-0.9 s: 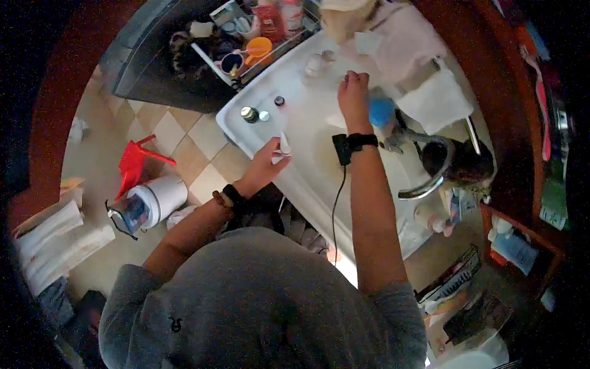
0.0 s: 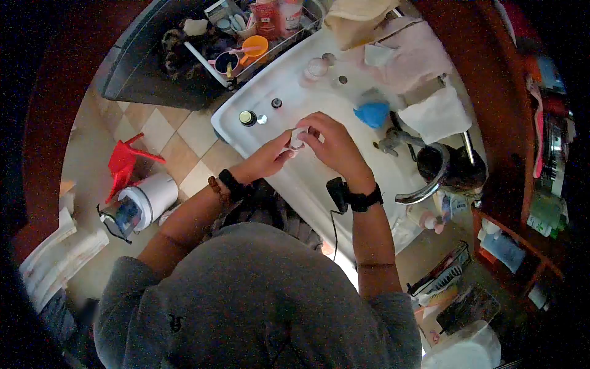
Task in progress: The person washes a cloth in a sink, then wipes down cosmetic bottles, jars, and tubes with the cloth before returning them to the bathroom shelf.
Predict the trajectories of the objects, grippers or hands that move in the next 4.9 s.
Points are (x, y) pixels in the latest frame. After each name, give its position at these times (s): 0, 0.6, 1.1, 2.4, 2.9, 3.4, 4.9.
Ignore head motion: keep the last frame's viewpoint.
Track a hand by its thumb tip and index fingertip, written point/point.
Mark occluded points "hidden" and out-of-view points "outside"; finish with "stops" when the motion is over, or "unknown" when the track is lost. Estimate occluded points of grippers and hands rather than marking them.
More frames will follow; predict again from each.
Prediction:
white cosmetic tube: (296, 140) (272, 151) (271, 153) (369, 176) (365, 177) (385, 186) (343, 169)
small white wipe: (300, 135) (304, 86) (303, 89) (390, 199) hidden hidden hidden
left hand: (294, 153)/(298, 133) (276, 159)/(276, 138) (275, 160)/(276, 140) (352, 178)/(354, 173) (349, 180)/(350, 175) (365, 194)/(365, 189) (323, 172)/(325, 165)
right hand: (303, 138)/(301, 126) (303, 85)/(308, 82) (300, 93)/(306, 86) (389, 188)/(397, 184) (386, 173)/(392, 158) (387, 192)/(379, 189) (368, 201)/(373, 187)

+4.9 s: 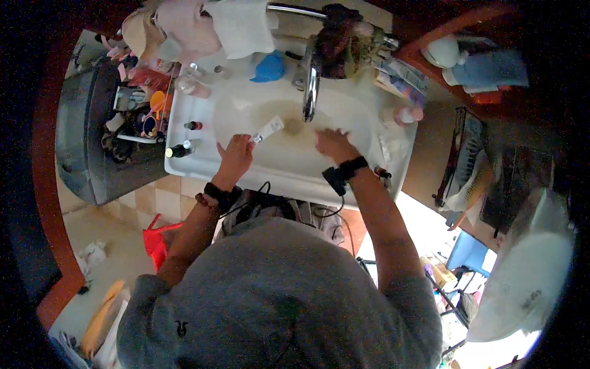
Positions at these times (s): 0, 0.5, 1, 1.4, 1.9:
white cosmetic tube: (267, 131) (325, 149) (410, 151) (411, 184) (399, 180)
left hand: (250, 146)/(248, 139) (301, 155)/(303, 146) (298, 151)/(299, 130) (292, 161)/(295, 142) (295, 165)/(295, 151)
right hand: (313, 141)/(312, 125) (349, 160)/(354, 150) (401, 149)/(406, 143) (418, 190)/(415, 186) (398, 195)/(400, 193)

